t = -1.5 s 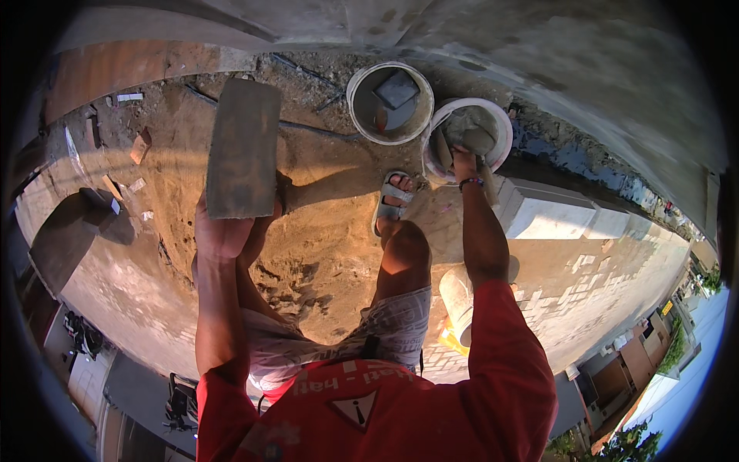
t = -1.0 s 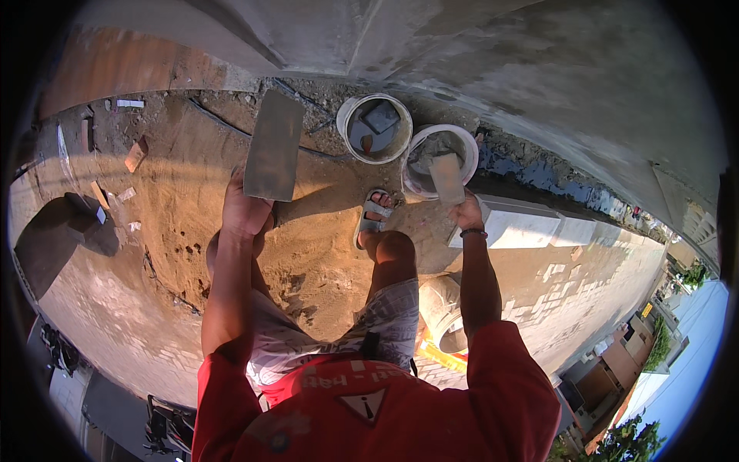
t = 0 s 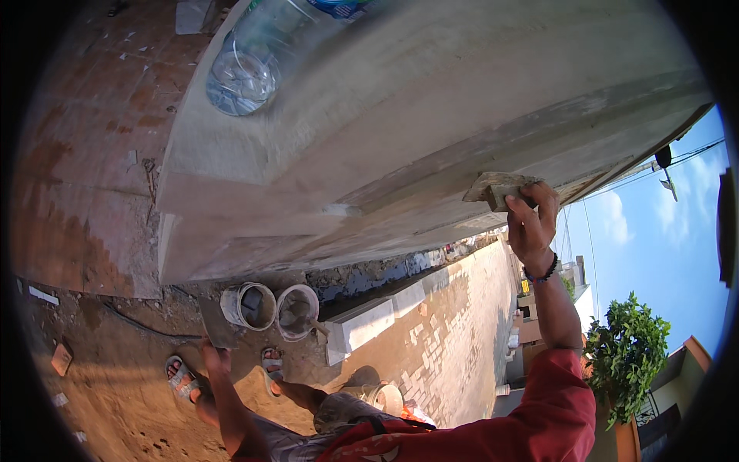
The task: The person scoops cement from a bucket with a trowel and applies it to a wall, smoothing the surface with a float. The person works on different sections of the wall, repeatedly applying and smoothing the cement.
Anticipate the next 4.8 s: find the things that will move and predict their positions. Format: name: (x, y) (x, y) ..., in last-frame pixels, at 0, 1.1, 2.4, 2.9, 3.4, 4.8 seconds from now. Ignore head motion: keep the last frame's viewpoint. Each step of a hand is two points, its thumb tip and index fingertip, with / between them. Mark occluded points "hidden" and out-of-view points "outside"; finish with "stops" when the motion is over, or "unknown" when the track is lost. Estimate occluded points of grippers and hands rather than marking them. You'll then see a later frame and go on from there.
large rectangular steel trowel: (216, 322) (223, 308) (221, 308) (224, 305) (225, 307) (228, 314)
small float with block handle: (499, 189) (537, 166) (554, 156) (566, 167) (632, 133) (534, 170)
left hand: (210, 335)/(211, 327) (211, 322)/(215, 316) (211, 320)/(215, 313) (213, 319)/(218, 313) (210, 318)/(217, 313) (217, 326)/(224, 321)
right hand: (514, 206)/(510, 197) (572, 164)/(539, 147) (591, 150)/(555, 129) (601, 160)/(574, 137) (651, 130)/(630, 107) (536, 185)/(552, 161)

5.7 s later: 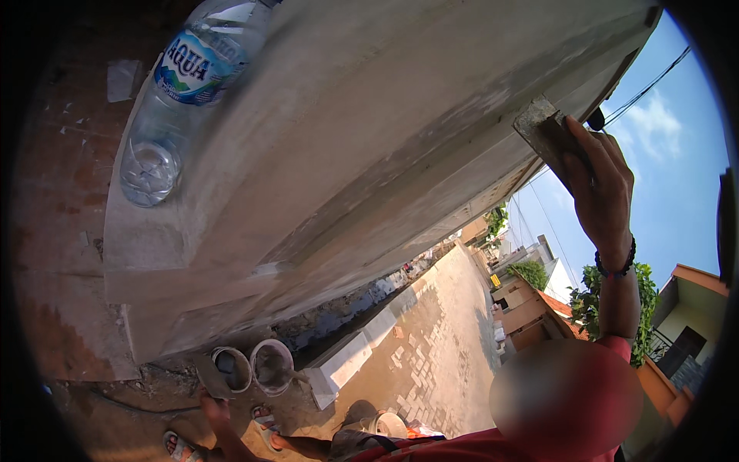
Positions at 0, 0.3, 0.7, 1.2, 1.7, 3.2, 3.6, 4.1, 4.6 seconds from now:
small float with block handle: (551, 139) (511, 147) (487, 184) (458, 201) (444, 214) (411, 237) (397, 261) (347, 260) (492, 155)
right hand: (573, 158)/(570, 123) (531, 164)/(523, 126) (503, 206)/(518, 153) (467, 209)/(487, 182) (451, 224)/(467, 199) (408, 243)/(428, 223) (397, 272)/(416, 245) (377, 272)/(344, 260) (525, 139)/(488, 133)

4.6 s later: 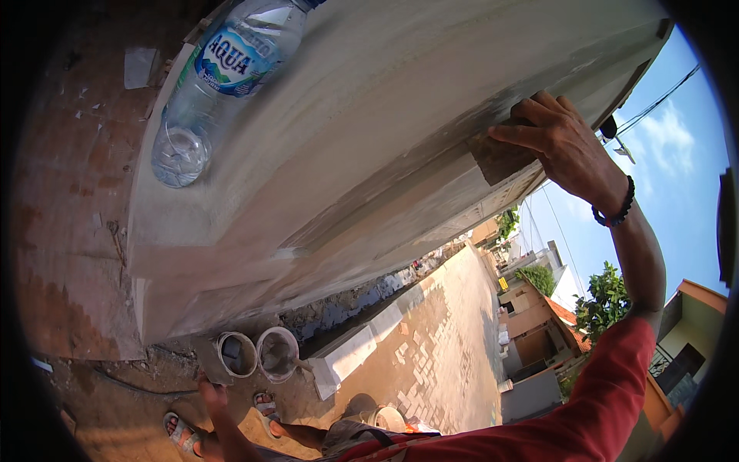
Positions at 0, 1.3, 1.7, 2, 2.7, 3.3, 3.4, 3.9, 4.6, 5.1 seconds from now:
large rectangular steel trowel: (211, 362) (197, 404) (200, 378) (197, 373) (114, 406) (94, 377) (89, 374) (73, 334) (56, 314) (48, 315)
small float with block handle: (503, 151) (491, 143) (449, 175) (448, 145) (432, 235) (519, 162) (527, 153) (492, 145) (513, 132) (513, 126)
left hand: (205, 371)/(206, 362) (194, 417)/(193, 406) (197, 394)/(199, 386) (188, 390)/(195, 380) (100, 419)/(106, 407) (81, 390)/(87, 381) (78, 384)/(84, 375) (56, 335)/(67, 333) (40, 314)/(48, 312) unknown
right hand: (536, 138)/(501, 130) (480, 167)/(509, 136) (444, 201)/(466, 169) (437, 172)/(464, 140) (425, 251)/(442, 225) (528, 203)/(534, 159) (538, 199)/(542, 151) (486, 180)/(489, 151) (519, 171)/(518, 139) (513, 162)/(514, 135)

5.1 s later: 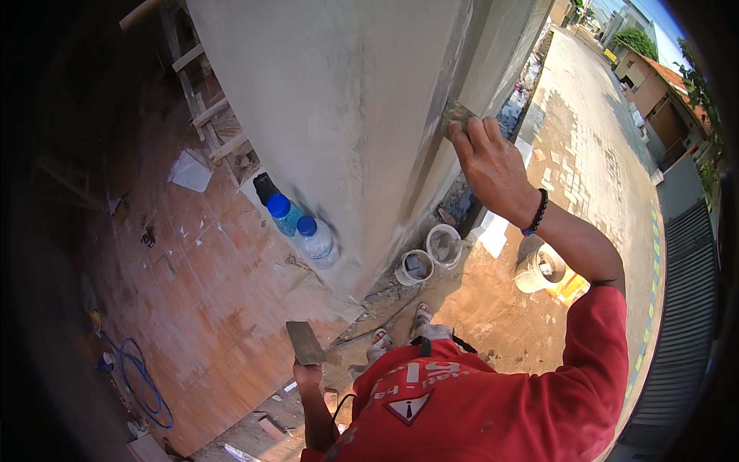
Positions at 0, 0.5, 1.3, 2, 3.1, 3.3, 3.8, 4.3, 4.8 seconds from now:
large rectangular steel trowel: (306, 343) (299, 345) (290, 349) (283, 350) (316, 336) (311, 340) (307, 342) (311, 354) (307, 350)
small float with block handle: (457, 119) (471, 152) (447, 146) (462, 154) (456, 131) (454, 143) (466, 164) (466, 117) (458, 141)
left hand: (296, 352)/(301, 345) (290, 355)/(295, 347) (281, 358)/(287, 350) (272, 358)/(278, 351) (307, 346)/(311, 340) (303, 350)/(307, 344) (299, 353)/(304, 346) (302, 365)/(306, 356) (299, 360)/(304, 352)
right hand: (468, 157)/(460, 132) (472, 165)/(481, 140) (451, 162)/(454, 137) (460, 166)/(471, 142) (471, 159)/(459, 135) (470, 165)/(459, 140) (478, 178)/(477, 155) (466, 123)/(476, 103) (461, 144)/(470, 127)

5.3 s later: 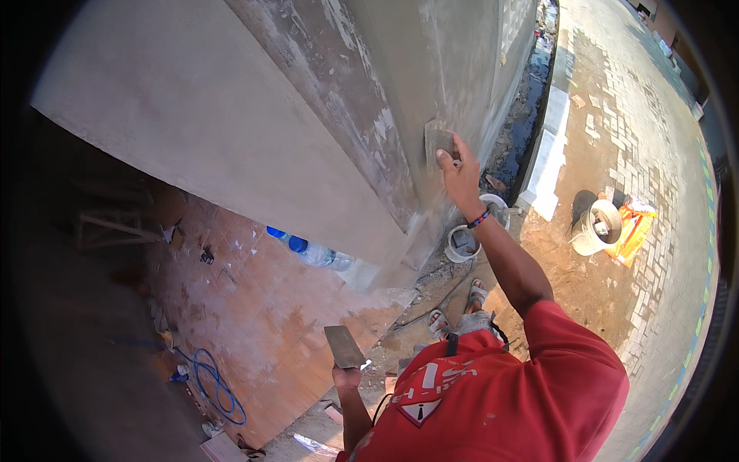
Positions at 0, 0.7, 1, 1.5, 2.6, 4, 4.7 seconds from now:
large rectangular steel trowel: (344, 346) (356, 353) (394, 360) (427, 338) (411, 319) (385, 323) (400, 312)
small float with block handle: (438, 146) (477, 197) (510, 279) (460, 239) (477, 182) (458, 110) (424, 146)
left hand: (336, 355)/(341, 348) (346, 363)/(352, 355) (381, 371)/(389, 364) (415, 342)/(421, 339) (403, 325)/(415, 318) (371, 331)/(379, 324) (388, 322)/(394, 315)
right hand: (439, 149)/(445, 128) (473, 204)/(482, 192) (511, 277)/(512, 273) (463, 248)/(463, 249) (481, 189)/(483, 169) (452, 110)/(459, 98) (438, 153)/(417, 149)

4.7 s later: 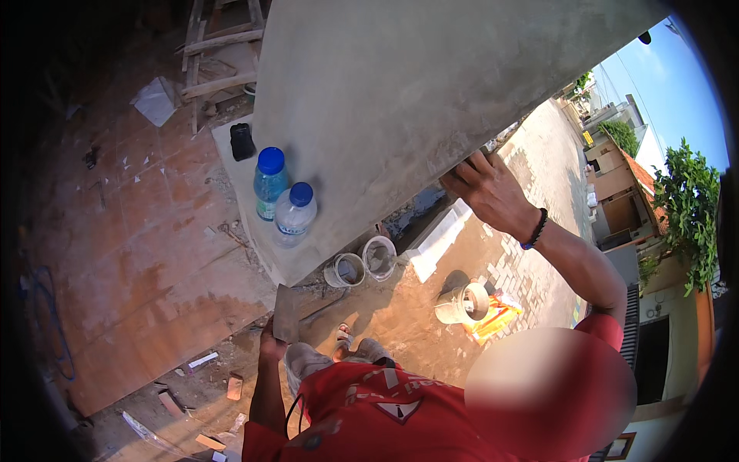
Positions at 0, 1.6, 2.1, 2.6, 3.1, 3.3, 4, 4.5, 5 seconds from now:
large rectangular steel trowel: (286, 313) (273, 329) (269, 316) (251, 324) (239, 327) (239, 325) (226, 333) (218, 329) (235, 330)
small float with block handle: (458, 178) (498, 149) (483, 140) (449, 158) (479, 130) (414, 193) (449, 175) (454, 160) (488, 144)
left hand: (271, 319)/(279, 313) (259, 336)/(266, 328) (254, 321)/(261, 315) (235, 331)/(245, 324) (223, 334)/(233, 327) (224, 334)/(234, 327) (209, 338)/(220, 333) (202, 337)/(212, 332) (221, 339)/(230, 332)
right hand: (466, 189)/(451, 176) (491, 152)/(502, 142) (485, 146)/(497, 137) (445, 165)/(459, 157) (479, 138)/(492, 131) (418, 193)/(425, 186) (445, 179)/(454, 170) (449, 173)/(460, 156) (483, 153)/(495, 140)

